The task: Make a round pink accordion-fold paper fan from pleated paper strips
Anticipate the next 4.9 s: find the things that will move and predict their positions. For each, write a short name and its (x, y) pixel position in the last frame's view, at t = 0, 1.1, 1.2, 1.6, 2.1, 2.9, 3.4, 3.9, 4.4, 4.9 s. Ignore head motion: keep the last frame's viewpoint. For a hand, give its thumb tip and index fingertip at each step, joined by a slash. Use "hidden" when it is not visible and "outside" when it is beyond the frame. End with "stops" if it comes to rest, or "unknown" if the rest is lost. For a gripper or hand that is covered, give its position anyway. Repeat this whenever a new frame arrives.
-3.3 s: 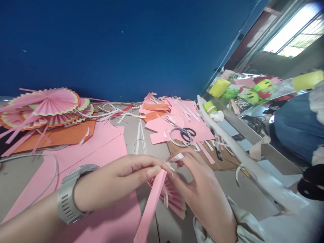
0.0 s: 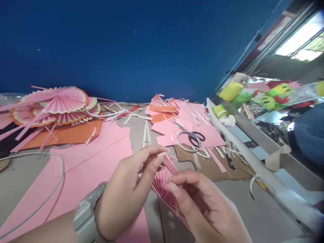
folded pink pleated paper strip: (169, 164) (162, 159) (161, 160) (159, 160) (160, 161) (159, 158) stops
left hand: (160, 158)/(167, 151) (159, 159)/(164, 156) (160, 159)/(164, 157) (159, 159)/(162, 156) (160, 159)/(163, 155) stops

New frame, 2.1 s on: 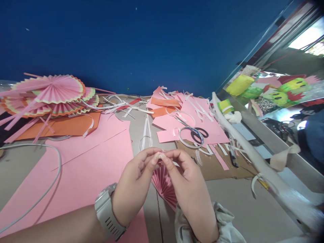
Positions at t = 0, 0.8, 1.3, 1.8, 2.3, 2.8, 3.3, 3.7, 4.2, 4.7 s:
folded pink pleated paper strip: (160, 157) (160, 154) (160, 154) (160, 154) (160, 154) (160, 154) (159, 155) (160, 154) (152, 142) (151, 139)
white double-sided tape strip: (163, 157) (161, 154) (162, 154) (162, 155) (162, 155) (162, 155) (161, 156) (174, 166) (156, 160) (159, 145)
left hand: (160, 155)/(164, 151) (159, 152)/(165, 148) (160, 153)/(165, 148) (159, 154)/(165, 149) (160, 155)/(166, 150) (160, 155)/(165, 149) (156, 151)/(166, 150) (161, 153)/(161, 152) (149, 134)/(152, 136) (144, 127)/(145, 129)
right hand: (165, 155)/(163, 159) (167, 154)/(162, 155) (165, 154)/(162, 158) (165, 155)/(164, 160) (165, 156)/(164, 160) (164, 155)/(164, 159) (165, 156)/(165, 160) (164, 158)/(162, 160) (170, 154)/(161, 149) (186, 157)/(171, 157)

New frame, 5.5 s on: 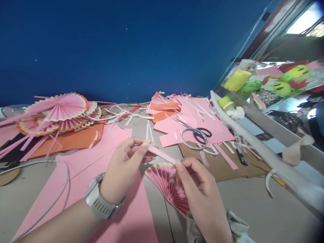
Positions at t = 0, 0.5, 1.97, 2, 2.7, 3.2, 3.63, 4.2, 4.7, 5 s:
folded pink pleated paper strip: (159, 153) (161, 153) (163, 158) (164, 158) (169, 159) (187, 172) (184, 171) (174, 165) (181, 176) (168, 181)
white double-sided tape strip: (163, 155) (164, 155) (165, 159) (166, 160) (171, 162) (192, 174) (190, 172) (176, 165) (183, 183) (168, 180)
left hand: (151, 141)/(152, 146) (151, 144)/(153, 147) (152, 149)/(154, 155) (152, 149)/(155, 155) (150, 148)/(152, 153) (171, 168)/(170, 174) (169, 166)/(169, 171) (158, 160)/(163, 163) (165, 167)/(164, 162) (181, 193)/(181, 198)
right hand: (178, 163)/(181, 179) (180, 165)/(181, 178) (187, 164)/(184, 173) (187, 164)/(184, 172) (219, 172)/(187, 159) (176, 170)/(184, 173) (183, 163)/(183, 174) unknown

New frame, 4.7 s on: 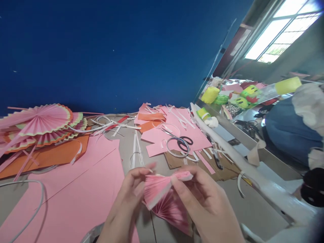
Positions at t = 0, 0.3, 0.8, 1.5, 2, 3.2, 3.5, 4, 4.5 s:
folded pink pleated paper strip: (161, 186) (150, 192) (146, 178) (147, 177) (146, 176) (145, 173) stops
white double-sided tape strip: (163, 192) (149, 191) (148, 177) hidden hidden hidden hidden hidden hidden
left hand: (147, 178)/(147, 173) (161, 202)/(162, 208) (147, 184)/(149, 191) (148, 182)/(148, 188) (144, 176)/(151, 174) (139, 173)/(146, 167) stops
right hand: (171, 179)/(172, 180) (150, 190)/(149, 184) (151, 177)/(145, 168) (151, 167)/(150, 174) (161, 163)/(157, 167) (153, 171)/(154, 183) stops

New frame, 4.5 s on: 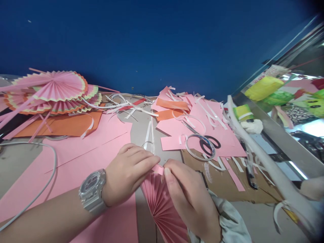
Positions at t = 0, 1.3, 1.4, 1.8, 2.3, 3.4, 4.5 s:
folded pink pleated paper strip: (157, 170) (156, 172) (152, 168) (119, 129) (128, 139) (131, 143) (153, 161)
pink pleated fan with yellow edge: (163, 207) (163, 207) (163, 207) (163, 207) (163, 207) (161, 190) (164, 174)
white double-sided tape strip: hidden (164, 173) (162, 169) (189, 134) hidden hidden hidden
left hand: (151, 168)/(159, 162) (152, 171)/(163, 164) (152, 168)/(163, 163) (114, 120)/(128, 124) (126, 128)/(133, 131) (130, 130)/(136, 135) (158, 163)/(158, 164)
right hand: (167, 171)/(168, 185) (169, 171)/(166, 188) (169, 167)/(168, 186) (200, 140)/(199, 156) (160, 188)/(155, 180) (162, 191)/(162, 186) (160, 164)/(160, 157)

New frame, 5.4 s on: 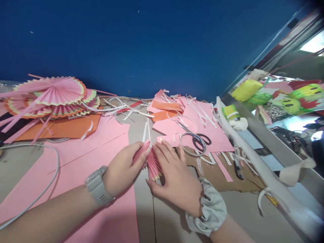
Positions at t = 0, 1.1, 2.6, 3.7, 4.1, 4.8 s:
folded pink pleated paper strip: (143, 153) (144, 160) (154, 183) (151, 174) (151, 175) (149, 173)
pink pleated fan with yellow edge: (154, 166) (155, 182) (154, 198) (151, 195) (155, 194) (162, 188)
left hand: (150, 149)/(148, 157) (149, 152)/(149, 163) (163, 171)/(166, 183) (156, 159)/(160, 168) (155, 160)/(160, 168) (154, 157)/(158, 167)
right hand: (150, 178)/(153, 147) (164, 157)/(152, 148) (165, 161)/(164, 162) (136, 210)/(164, 181) (150, 200)/(164, 182) (166, 199)/(164, 189)

